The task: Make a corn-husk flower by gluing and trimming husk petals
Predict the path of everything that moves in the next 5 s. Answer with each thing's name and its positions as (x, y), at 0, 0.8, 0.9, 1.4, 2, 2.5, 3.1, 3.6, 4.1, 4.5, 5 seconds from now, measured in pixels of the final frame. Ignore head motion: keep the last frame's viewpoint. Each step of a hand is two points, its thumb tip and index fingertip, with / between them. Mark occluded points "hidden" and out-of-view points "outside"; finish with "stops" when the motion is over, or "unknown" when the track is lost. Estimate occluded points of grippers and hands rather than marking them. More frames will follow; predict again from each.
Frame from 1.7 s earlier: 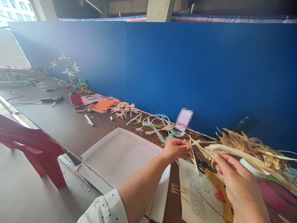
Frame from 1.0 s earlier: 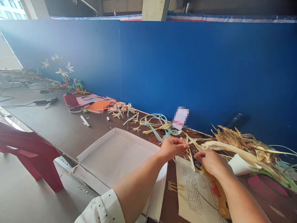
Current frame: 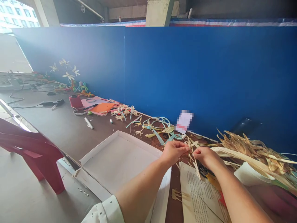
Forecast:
right hand: (194, 154)/(194, 155) (193, 156)/(193, 158) (193, 155)/(192, 157) (194, 150)/(192, 152) (196, 148)/(193, 144) (195, 147)/(199, 139) (196, 146)/(199, 140) (197, 147)/(199, 141) (202, 149)/(203, 143) (199, 150)/(202, 143) (199, 149)/(202, 143)

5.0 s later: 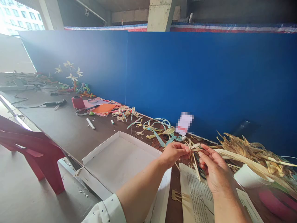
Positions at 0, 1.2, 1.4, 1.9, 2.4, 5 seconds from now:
right hand: (199, 150)/(202, 144) (197, 151)/(199, 152) stops

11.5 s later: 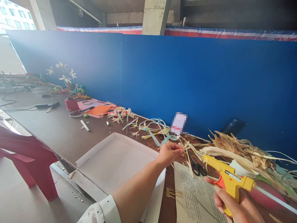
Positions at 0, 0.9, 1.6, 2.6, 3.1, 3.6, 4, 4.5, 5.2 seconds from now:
yellow hot glue gun: (229, 177) (208, 170) (207, 171) (210, 172) (209, 172) (210, 173) stops
right hand: (215, 183)/(211, 179) (196, 173)/(197, 177) (195, 173)/(197, 182) (198, 174)/(198, 181) (196, 174)/(197, 181) (197, 174)/(197, 182) (196, 174)/(198, 184) (196, 175)/(198, 184) (197, 177)/(197, 184)

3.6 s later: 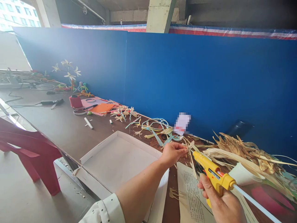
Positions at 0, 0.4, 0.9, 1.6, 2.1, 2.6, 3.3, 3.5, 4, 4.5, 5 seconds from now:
yellow hot glue gun: (215, 175) (215, 176) (215, 177) (216, 177) (217, 177) (218, 178) (220, 178) (221, 179) (218, 178) stops

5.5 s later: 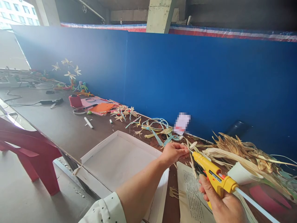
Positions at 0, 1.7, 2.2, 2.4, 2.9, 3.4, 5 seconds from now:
yellow hot glue gun: (215, 176) (228, 193) (228, 197) stops
left hand: (194, 149)/(190, 152) (193, 150)/(188, 152) (196, 152)/(189, 153) (194, 151)/(189, 153) (191, 151)/(187, 152) (188, 153)/(188, 152) (184, 154)/(186, 156)
right hand: (202, 178)/(201, 185) (233, 190)/(231, 191) (238, 189)/(239, 198) (206, 158)/(205, 158) (189, 149)/(189, 148) (190, 151)/(191, 152) (189, 152)/(189, 154)

